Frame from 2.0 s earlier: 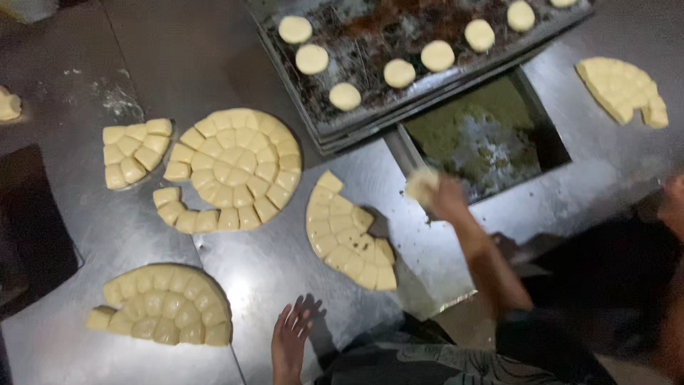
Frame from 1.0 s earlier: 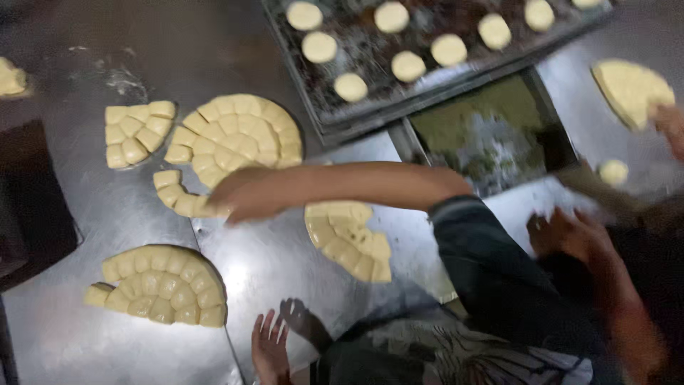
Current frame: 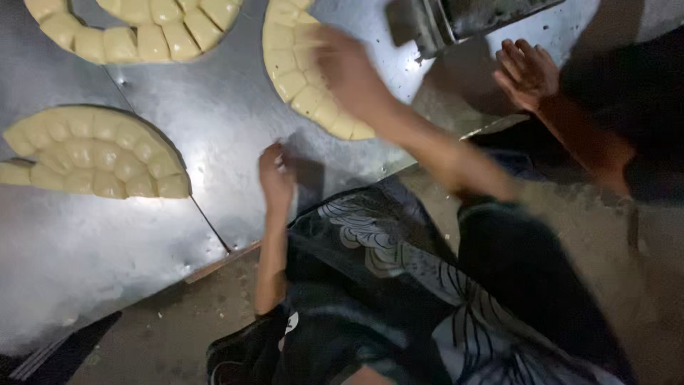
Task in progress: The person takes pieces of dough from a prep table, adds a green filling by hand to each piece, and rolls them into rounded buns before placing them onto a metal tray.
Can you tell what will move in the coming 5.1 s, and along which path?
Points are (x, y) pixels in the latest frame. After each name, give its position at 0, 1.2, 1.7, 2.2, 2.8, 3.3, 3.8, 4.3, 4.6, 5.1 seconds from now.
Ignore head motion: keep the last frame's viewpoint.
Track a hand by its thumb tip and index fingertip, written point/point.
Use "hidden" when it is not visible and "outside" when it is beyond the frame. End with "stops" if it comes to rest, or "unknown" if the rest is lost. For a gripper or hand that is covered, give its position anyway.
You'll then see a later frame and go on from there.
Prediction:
pale dough piece: hidden (399, 63) (390, 82) (360, 100) (339, 56) outside outside outside outside outside
left hand: (285, 168)/(280, 144) (373, 64)/(371, 69) (319, 85)/(359, 79) (340, 101)/(343, 93) (321, 79)/(321, 65) outside outside outside outside outside
right hand: (367, 66)/(377, 54) (390, 59)/(382, 55) (380, 56)/(372, 80) outside outside outside outside outside outside outside

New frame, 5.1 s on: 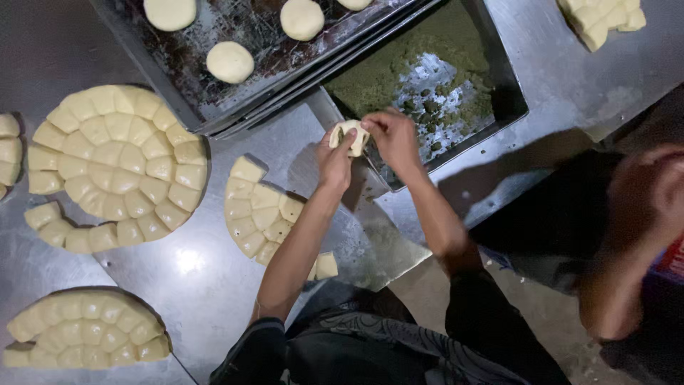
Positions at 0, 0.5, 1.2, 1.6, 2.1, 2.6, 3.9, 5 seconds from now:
pale dough piece: (349, 137) (349, 142) (352, 156) (358, 144) (341, 159) (342, 163) (343, 169) (326, 168)
left hand: (352, 131)/(349, 123) (350, 136)/(350, 130) (355, 156)/(359, 140) (355, 164)/(344, 138) (344, 164)/(340, 152) (354, 181)/(348, 162) (345, 166)/(349, 164) (329, 167)/(330, 153)
right hand: (367, 127)/(367, 121) (362, 165)/(352, 158) (358, 163)/(367, 145) (373, 154)/(375, 132) (359, 183)/(352, 177) (347, 181)/(351, 152) (330, 155)/(329, 150) (341, 157)/(334, 151)

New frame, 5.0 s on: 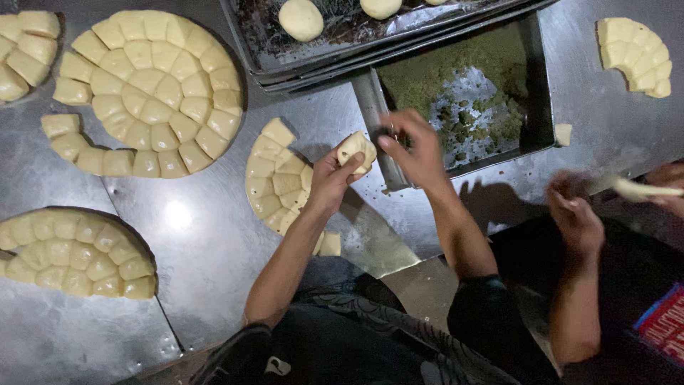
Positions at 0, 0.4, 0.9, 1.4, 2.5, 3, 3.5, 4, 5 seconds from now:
pale dough piece: (356, 154) (350, 151) (356, 155) (363, 194) (344, 172) (382, 207) (389, 218) (395, 228) hidden
left hand: (360, 154)/(363, 140) (344, 145)/(354, 138) (353, 154)/(349, 135) (330, 166)/(343, 152) (349, 177)/(339, 152) (367, 195)/(354, 183) (296, 251)/(302, 242) (265, 237)/(276, 227) (268, 197)/(246, 185)
right hand: (379, 145)/(374, 138) (367, 163)/(358, 147) (364, 167)/(363, 155) (365, 194)/(353, 148) (355, 166)/(359, 143) (373, 211)/(382, 190) (375, 220)/(399, 199) (391, 224)/(398, 210) (410, 79)/(409, 69)

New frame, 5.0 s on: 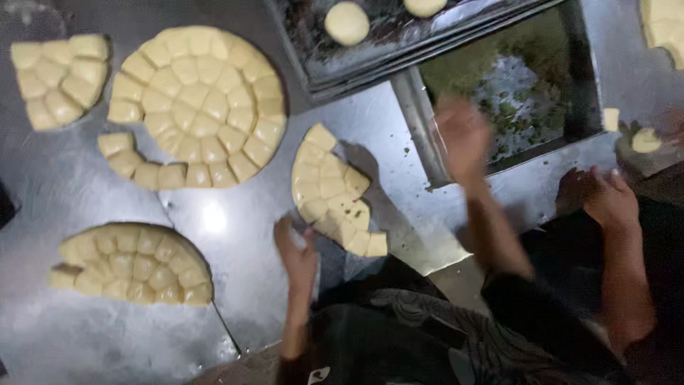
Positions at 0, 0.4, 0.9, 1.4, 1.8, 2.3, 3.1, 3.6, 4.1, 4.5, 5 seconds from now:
pale dough piece: (320, 138) (320, 171) (400, 218) (399, 242) (398, 264) (377, 239) (370, 222) (390, 177) (410, 168) (418, 178) (414, 173)
left hand: (310, 230)/(288, 219) (346, 208)/(323, 188) (357, 204)/(350, 190) (365, 221)/(377, 227) (345, 240)/(386, 233) (367, 234)/(370, 225) (359, 219)/(359, 213) (365, 168)/(378, 164) (388, 164)/(397, 158) (405, 173)/(409, 164) (389, 160)/(397, 157)
right hand: (446, 113)/(443, 104) (310, 177)/(322, 161) (404, 196)/(397, 190) (383, 230)/(382, 232) (402, 226)/(394, 224) (377, 241)/(380, 207) (444, 150)/(440, 136) (483, 143)/(476, 142) (409, 182)/(404, 167) (413, 163)/(409, 169) (413, 191)/(412, 170)

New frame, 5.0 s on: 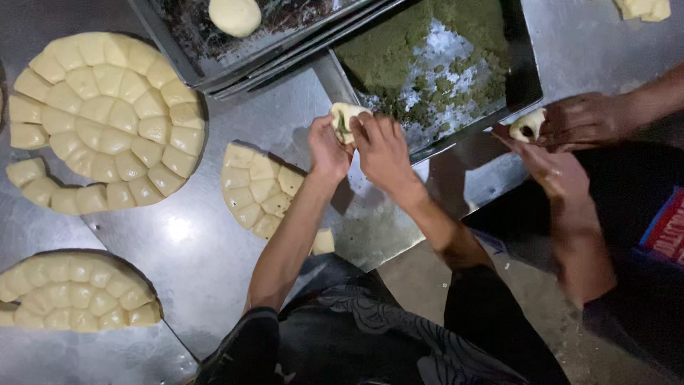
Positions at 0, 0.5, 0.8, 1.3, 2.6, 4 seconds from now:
pale dough piece: (347, 122) (350, 139) (346, 145) (327, 146) (311, 157) (295, 191)
left hand: (338, 113)/(348, 109) (354, 134)/(362, 129) (351, 148)/(354, 139) (331, 143)/(336, 135) (303, 154)/(298, 140) (286, 182)/(290, 172)
right hand: (359, 142)/(354, 120) (372, 156)/(368, 148) (356, 148)/(360, 129) (338, 164)/(330, 148) (322, 170)/(321, 166) (308, 205)/(317, 176)

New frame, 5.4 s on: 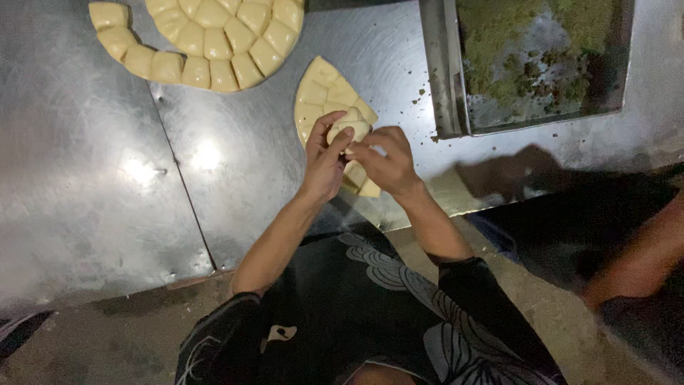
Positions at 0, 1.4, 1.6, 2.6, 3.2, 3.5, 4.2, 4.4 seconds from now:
pale dough piece: (349, 130) (347, 156) (347, 165) (423, 197) (416, 191) (448, 102) outside hidden
left hand: (347, 131)/(346, 115) (352, 151)/(350, 130) (357, 161)/(350, 135) (356, 192)/(355, 178) (280, 205)/(295, 197) (254, 199)/(270, 188) (234, 194)/(240, 182) (298, 157)/(288, 136)
right hand: (348, 155)/(352, 149) (368, 160)/(356, 142) (351, 162)/(338, 160) (449, 182)/(489, 173) (411, 196)/(431, 184) (433, 111)/(461, 81) outside (426, 93)/(429, 82)

